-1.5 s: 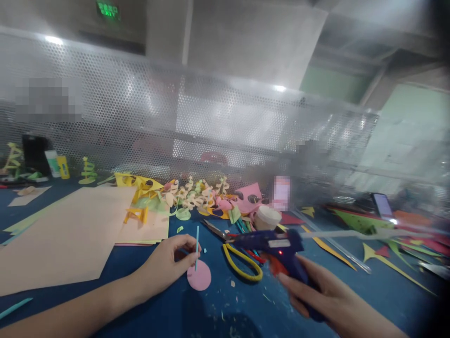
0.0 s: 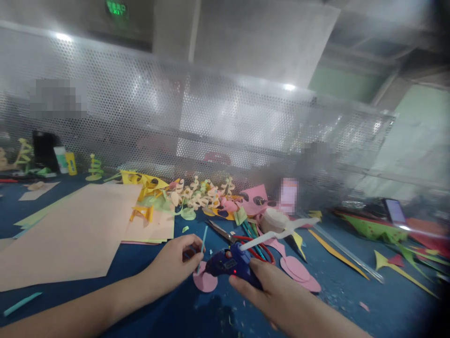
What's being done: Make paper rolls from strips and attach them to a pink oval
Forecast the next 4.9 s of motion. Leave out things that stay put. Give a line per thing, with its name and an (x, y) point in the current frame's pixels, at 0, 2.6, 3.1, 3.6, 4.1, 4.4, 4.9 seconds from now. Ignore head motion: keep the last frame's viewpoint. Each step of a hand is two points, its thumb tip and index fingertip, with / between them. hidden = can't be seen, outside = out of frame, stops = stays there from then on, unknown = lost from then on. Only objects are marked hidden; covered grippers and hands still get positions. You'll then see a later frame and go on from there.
dark blue hot glue gun: (236, 265) hidden (352, 291) stops
light blue paper roll: (204, 243) (208, 249) stops
left hand: (200, 257)/(203, 257) (205, 262)/(207, 264) stops

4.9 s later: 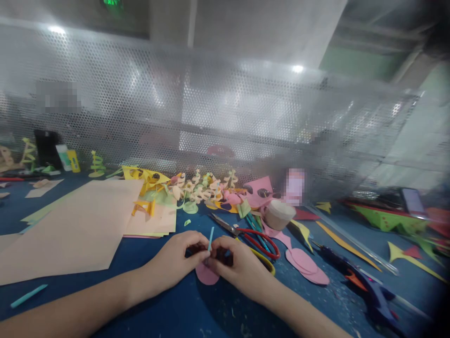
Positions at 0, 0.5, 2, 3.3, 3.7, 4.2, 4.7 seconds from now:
light blue paper roll: (210, 241) (212, 247) (214, 249) stops
left hand: (207, 254)/(210, 258) (202, 234)/(206, 247) (202, 235)/(206, 253) (205, 242)/(208, 251) (214, 260)/(207, 258) (207, 247)/(203, 257) (207, 244)/(205, 257)

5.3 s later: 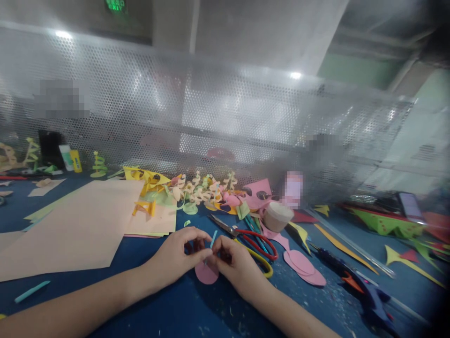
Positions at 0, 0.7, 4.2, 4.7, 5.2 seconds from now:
large peach paper sheet: (85, 225) (85, 225) (85, 225) (71, 224) (78, 220)
right hand: (208, 255)/(215, 259) (225, 245)/(221, 242) unknown

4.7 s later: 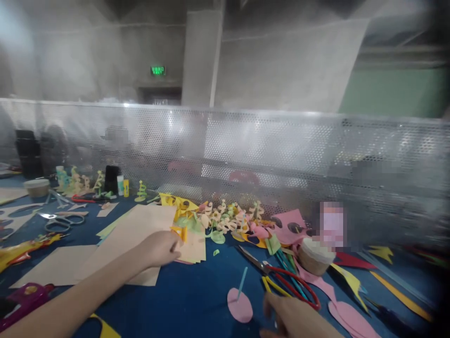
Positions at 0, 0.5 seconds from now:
left hand: (179, 257)/(173, 257) (163, 241)/(162, 242)

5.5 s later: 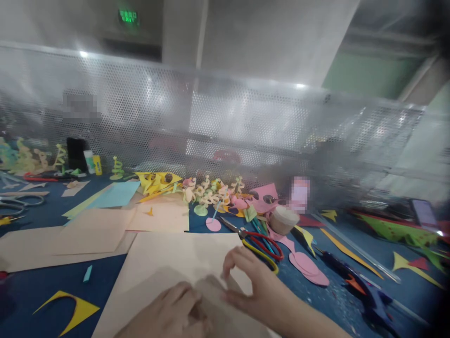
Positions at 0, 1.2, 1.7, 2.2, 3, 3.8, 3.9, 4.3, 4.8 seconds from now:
left hand: outside/(207, 326) (205, 330)/outside (208, 336)/outside (221, 334)/outside (226, 332)/(218, 330) (217, 333)/(228, 334) (217, 332)/(228, 334) (216, 336)/(228, 332) outside/(233, 335)
right hand: (227, 291)/(225, 278) (252, 319)/(259, 326) (248, 316)/(259, 322) (277, 325)/(276, 326) (276, 317)/(276, 320) (243, 325)/(244, 308) (248, 327)/(245, 306) (270, 320)/(260, 301) (267, 304)/(263, 303)

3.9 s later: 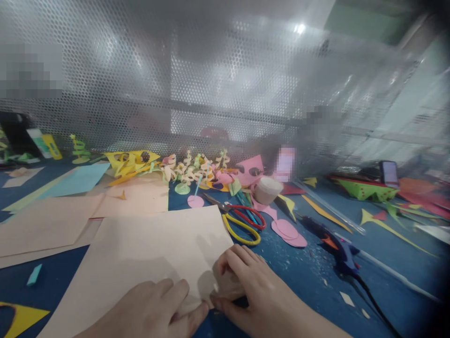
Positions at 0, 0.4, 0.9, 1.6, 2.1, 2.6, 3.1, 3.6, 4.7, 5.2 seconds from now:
large peach paper sheet: (156, 258) (156, 258) (156, 260) (166, 262) (163, 264) (162, 265) (160, 267) (158, 266) (159, 267) (156, 269)
left hand: (190, 315)/(204, 310) (189, 319)/(204, 310) (185, 323)/(208, 313) (122, 333)/outside (107, 331)/(120, 329) (109, 330)/(116, 333) outside outside outside outside
right hand: (224, 301)/(222, 282) (247, 290)/(238, 274) (244, 278)/(241, 278) (193, 330)/(174, 323) unknown

